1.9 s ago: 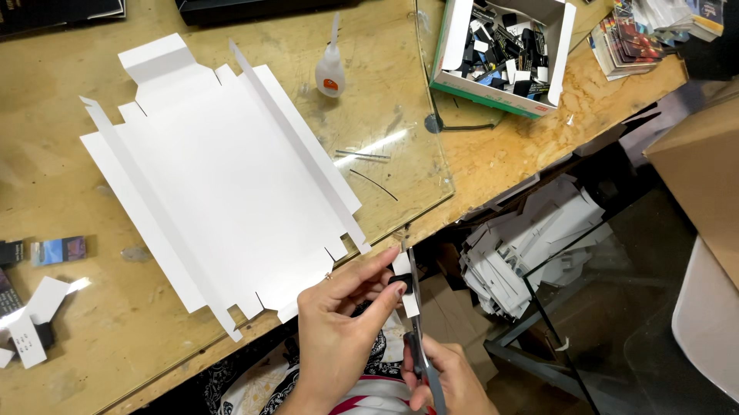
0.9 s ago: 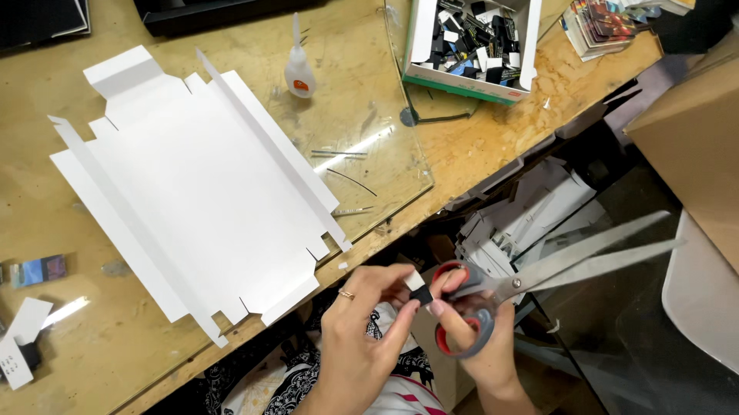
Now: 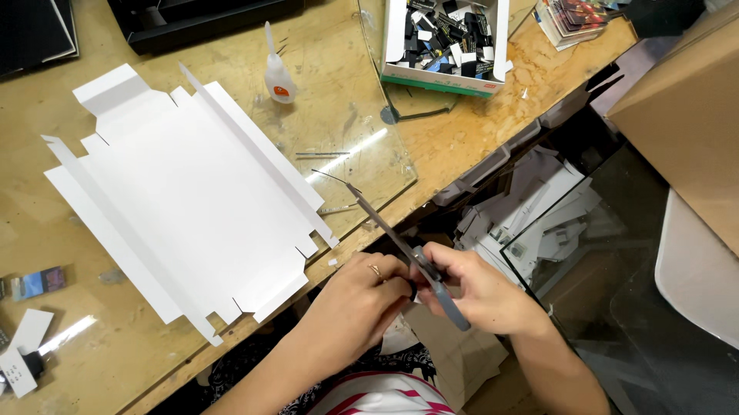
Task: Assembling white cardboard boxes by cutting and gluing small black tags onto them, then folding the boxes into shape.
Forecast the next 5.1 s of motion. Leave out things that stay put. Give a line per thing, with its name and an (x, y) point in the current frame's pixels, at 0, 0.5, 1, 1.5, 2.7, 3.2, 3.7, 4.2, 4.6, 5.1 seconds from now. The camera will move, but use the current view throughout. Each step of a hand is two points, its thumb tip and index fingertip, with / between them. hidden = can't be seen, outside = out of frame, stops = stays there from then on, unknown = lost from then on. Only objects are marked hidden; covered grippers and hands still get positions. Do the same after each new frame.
scissors with grey and red handles: (411, 254) (392, 250) (387, 251) (377, 255) (401, 307) (403, 305) (408, 306) (429, 316) (434, 301) (380, 156)
small black tag with white backing: (411, 288) (407, 293) (407, 284) (400, 283) (379, 256) (379, 257) (393, 264) (423, 278) (422, 284) (163, 230)
left hand: (413, 296)/(412, 295) (414, 305)/(413, 288) (409, 293)/(413, 291) (408, 290)/(412, 278) (379, 257)/(373, 251) (379, 258)/(374, 254) (395, 262)/(392, 259) (431, 280)/(429, 278) (431, 292)/(428, 284) (134, 242)/(137, 215)
right hand: (419, 296)/(424, 288) (419, 284)/(422, 274) (417, 283)/(424, 272) (421, 280)/(419, 269) (403, 378)/(397, 344) (386, 368)/(402, 357) (392, 365)/(403, 357) (430, 381)/(415, 362) (420, 349)/(422, 347) (369, 182)/(395, 173)

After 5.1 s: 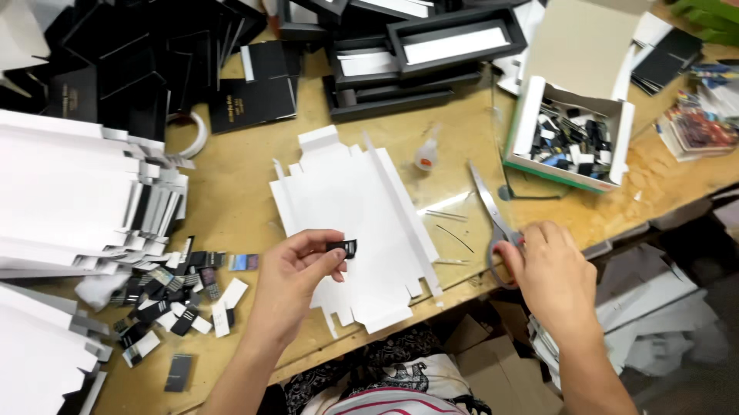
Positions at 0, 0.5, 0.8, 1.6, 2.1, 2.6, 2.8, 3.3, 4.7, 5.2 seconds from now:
scissors with grey and red handles: (500, 226) (496, 222) (496, 222) (496, 222) (496, 222) (505, 200) (462, 225) (358, 230) (362, 229) (367, 230)
small black tag with white backing: (344, 248) (329, 154) (324, 166) (323, 199) (323, 204) (323, 205) (323, 205) (323, 205) (317, 204) (316, 205)
flat white cardboard box blank: (356, 231) (360, 241) (367, 252) (365, 270) (364, 269) (370, 263) (370, 265) (365, 264) stops
left hand: (344, 253)/(345, 236) (301, 142)/(288, 119) (318, 164)/(313, 159) (316, 192)/(314, 186) (319, 200)/(314, 189) (315, 201)/(314, 187) (302, 200)/(308, 198) (312, 194)/(312, 186) stops
right hand: (494, 246)/(516, 243) (334, 153)/(335, 152) (326, 168)/(328, 169) (328, 207)/(327, 204) (343, 211)/(337, 203) (503, 218)/(514, 218) (463, 243)/(463, 219) (366, 240)/(350, 220) stops

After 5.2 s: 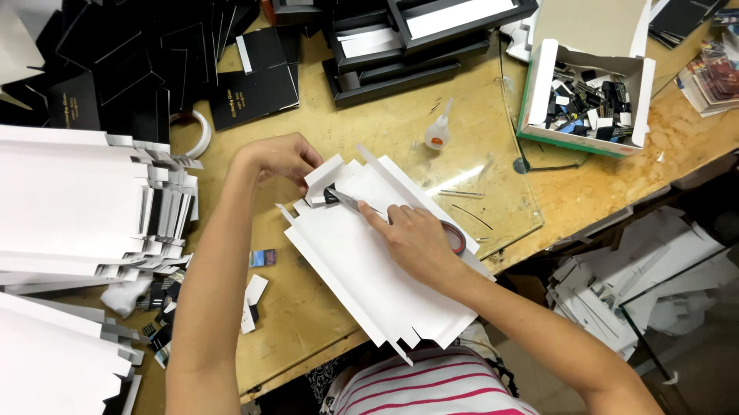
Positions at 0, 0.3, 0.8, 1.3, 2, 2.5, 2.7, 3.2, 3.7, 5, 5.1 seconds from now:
scissors with grey and red handles: (383, 216) (384, 217) (381, 218) (384, 219) (513, 184) (507, 185) stops
small glue bottle with orange label: (438, 135) (438, 135) (438, 135) (438, 135) (438, 135) (438, 135) (438, 135) (438, 135) (438, 135) (386, 193) (385, 192)
left hand: (321, 180)/(329, 178) (323, 183)/(324, 187) (317, 185)/(323, 192) (321, 179)/(325, 187) (314, 187)/(318, 189) (320, 191)/(317, 195) (320, 191)/(318, 196) (305, 182)/(307, 169) (327, 200)/(340, 180) stops
right hand: (386, 225)/(364, 207) (385, 226)/(364, 206) (384, 229)/(363, 210) (385, 231)/(365, 211) (510, 194)/(516, 180) (366, 229)/(359, 200) (349, 243)/(343, 202) (344, 241)/(339, 199) (408, 185)/(420, 170) (383, 191)/(385, 187) (384, 190)/(384, 186)

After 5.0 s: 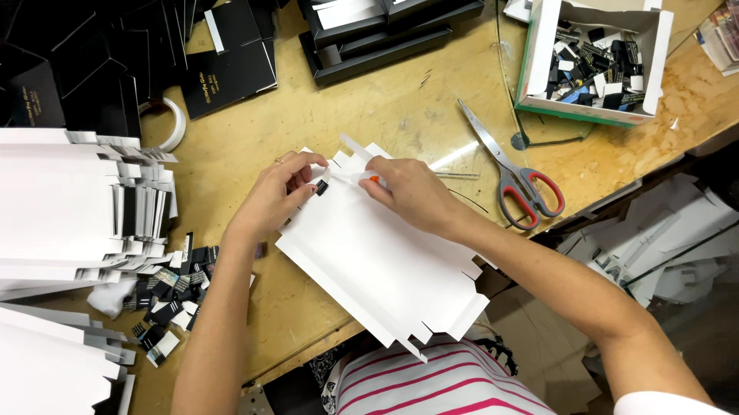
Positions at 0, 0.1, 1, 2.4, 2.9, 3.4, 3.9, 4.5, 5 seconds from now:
small black tag with white backing: (321, 187) (321, 187) (322, 187) (308, 228) (303, 232) stops
small glue bottle with orange label: (372, 181) (371, 181) (407, 184) (402, 201) (371, 237) (349, 248) stops
left hand: (311, 189)/(325, 166) (311, 190)/(326, 167) (314, 190)/(327, 169) (297, 251)/(297, 223) (299, 255)/(301, 226) (295, 248)/(295, 233) stops
right hand: (368, 180)/(370, 175) (368, 180)/(369, 174) (399, 185)/(396, 178) (391, 200)/(383, 198) (360, 242)/(355, 235) (342, 252)/(344, 242) (335, 251)/(337, 240) stops

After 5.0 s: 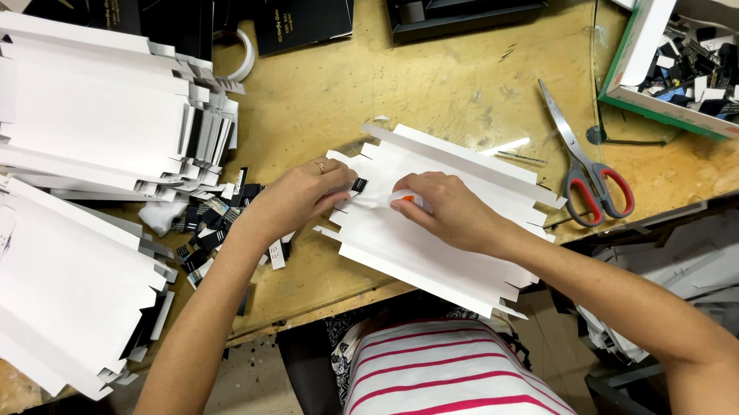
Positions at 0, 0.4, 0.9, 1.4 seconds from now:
small glue bottle with orange label: (405, 201) (400, 200) (487, 139) (508, 98)
left hand: (348, 197)/(347, 186) (348, 196)/(348, 185) (349, 202)/(349, 185) (401, 284)/(380, 237)
right hand: (398, 202)/(396, 194) (394, 202)/(393, 194) (482, 153)/(474, 129) (527, 88)/(548, 72)

